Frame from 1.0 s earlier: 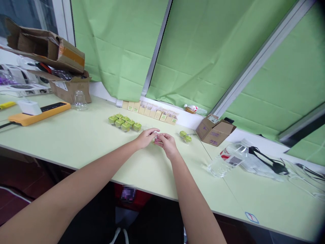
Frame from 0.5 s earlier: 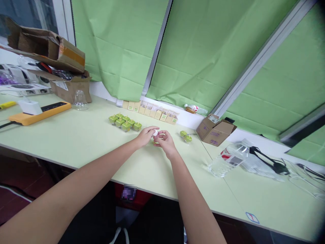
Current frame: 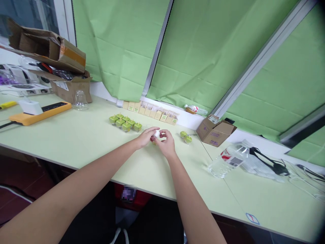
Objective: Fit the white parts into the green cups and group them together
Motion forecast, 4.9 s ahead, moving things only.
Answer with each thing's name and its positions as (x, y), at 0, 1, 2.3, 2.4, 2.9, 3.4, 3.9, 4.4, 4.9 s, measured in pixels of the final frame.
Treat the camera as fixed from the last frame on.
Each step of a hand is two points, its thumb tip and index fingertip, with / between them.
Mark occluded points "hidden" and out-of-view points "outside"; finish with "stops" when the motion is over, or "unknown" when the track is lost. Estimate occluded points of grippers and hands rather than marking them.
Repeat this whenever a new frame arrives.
small white part: (157, 134) (161, 137) (159, 143) (160, 141) (160, 140) (161, 140) hidden hidden hidden
left hand: (156, 132)/(160, 129) (151, 143)/(152, 135) (151, 141)/(154, 141) (150, 141)/(155, 138) (151, 142)/(153, 133) (154, 140)/(158, 133) (154, 140)/(162, 134) (156, 140)/(163, 132) (157, 139)/(163, 131)
right hand: (154, 138)/(159, 134) (158, 140)/(161, 135) (155, 142)/(154, 142) (156, 141)/(155, 141) (157, 137)/(157, 140) (157, 137)/(155, 137) (159, 137)/(156, 138) (159, 136)/(155, 134) (161, 135)/(159, 133)

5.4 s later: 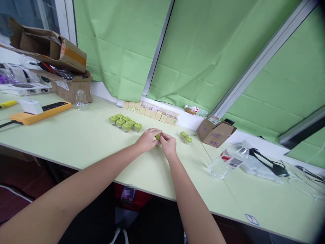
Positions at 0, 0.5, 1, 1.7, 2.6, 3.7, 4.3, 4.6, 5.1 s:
green cup top: (158, 136) (162, 132) (161, 132) (161, 133) (157, 134) (157, 136) (160, 134) (158, 134) (154, 129)
left hand: (158, 139)/(163, 132) (162, 136)/(162, 131) (161, 135)/(160, 131) (161, 136)/(162, 133) (156, 134)/(157, 132) (155, 135)/(157, 133) (158, 134)/(159, 134) (159, 133)/(159, 134) (154, 128)/(152, 129)
right hand: (160, 136)/(157, 135) (163, 134)/(162, 133) (161, 134)/(159, 134) (162, 136)/(160, 134) (159, 135)/(157, 133) (156, 136)/(157, 136) (158, 133)/(160, 135) (157, 133)/(159, 134) (162, 138)/(164, 134)

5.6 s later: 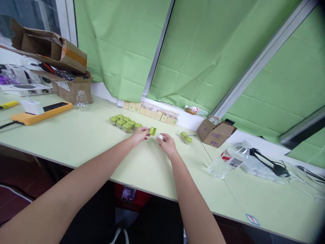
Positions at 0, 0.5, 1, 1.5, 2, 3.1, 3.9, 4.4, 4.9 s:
small white part: (160, 137) (157, 136) (156, 137) (159, 135) (160, 132) (159, 134) (153, 132) (152, 132) (153, 136)
left hand: (153, 129)/(151, 131) (155, 130)/(153, 133) (155, 132)/(153, 134) (157, 131)/(157, 132) (157, 130)/(159, 131) (157, 130)/(159, 132) (153, 126)/(155, 131) (153, 125)/(154, 130) (156, 130)/(155, 134)

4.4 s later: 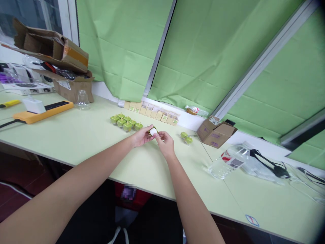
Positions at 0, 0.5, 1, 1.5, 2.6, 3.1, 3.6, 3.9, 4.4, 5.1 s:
green cup top: (151, 131) (151, 137) (152, 137) (153, 140) (151, 148) (152, 146) (152, 147) (153, 143) (157, 142) (167, 135)
small white part: (153, 131) (153, 136) (152, 140) (152, 145) hidden hidden hidden hidden (154, 143) (163, 135)
left hand: (154, 125)/(155, 130) (157, 129)/(155, 134) (158, 135)/(153, 139) (157, 143)/(156, 142) (153, 149)/(155, 145) (153, 148)/(154, 144) (154, 149)/(153, 145) (156, 148)/(157, 143) (159, 138)/(160, 139) (153, 134)/(154, 126)
right hand: (155, 135)/(158, 134) (154, 135)/(156, 135) (155, 136)/(155, 138) (155, 138)/(154, 139) (150, 143)/(152, 144) (151, 142)/(152, 143) (151, 142)/(153, 144) (155, 138)/(156, 141) (158, 136)/(158, 139) (170, 132)/(168, 135)

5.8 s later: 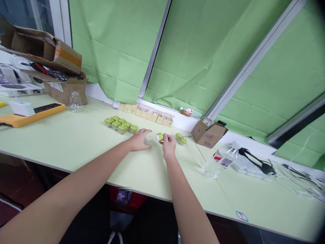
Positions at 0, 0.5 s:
green cup top: (161, 137) (152, 140)
left hand: (152, 147)/(153, 132) (153, 149)/(151, 143)
right hand: (165, 133)/(163, 136) (156, 136)/(154, 137)

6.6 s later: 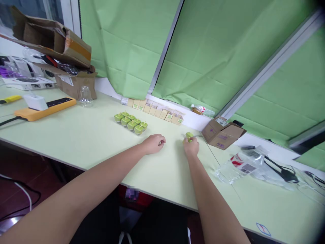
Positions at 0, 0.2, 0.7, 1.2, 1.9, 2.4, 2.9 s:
green cup top: (191, 140) (160, 139) (160, 138) (168, 137) (165, 138) (162, 139) (161, 141)
left hand: (163, 144)/(166, 144) (163, 143)/(164, 132) (164, 145)/(164, 132) (161, 141)/(162, 135) (162, 141)/(171, 133) (162, 143)/(167, 135) (162, 144)/(170, 139)
right hand: (186, 139)/(189, 139) (168, 137)/(168, 138) (162, 135)/(163, 137) (170, 133)/(173, 136) (167, 134)/(165, 136) (163, 137)/(161, 140) (162, 139)/(161, 141)

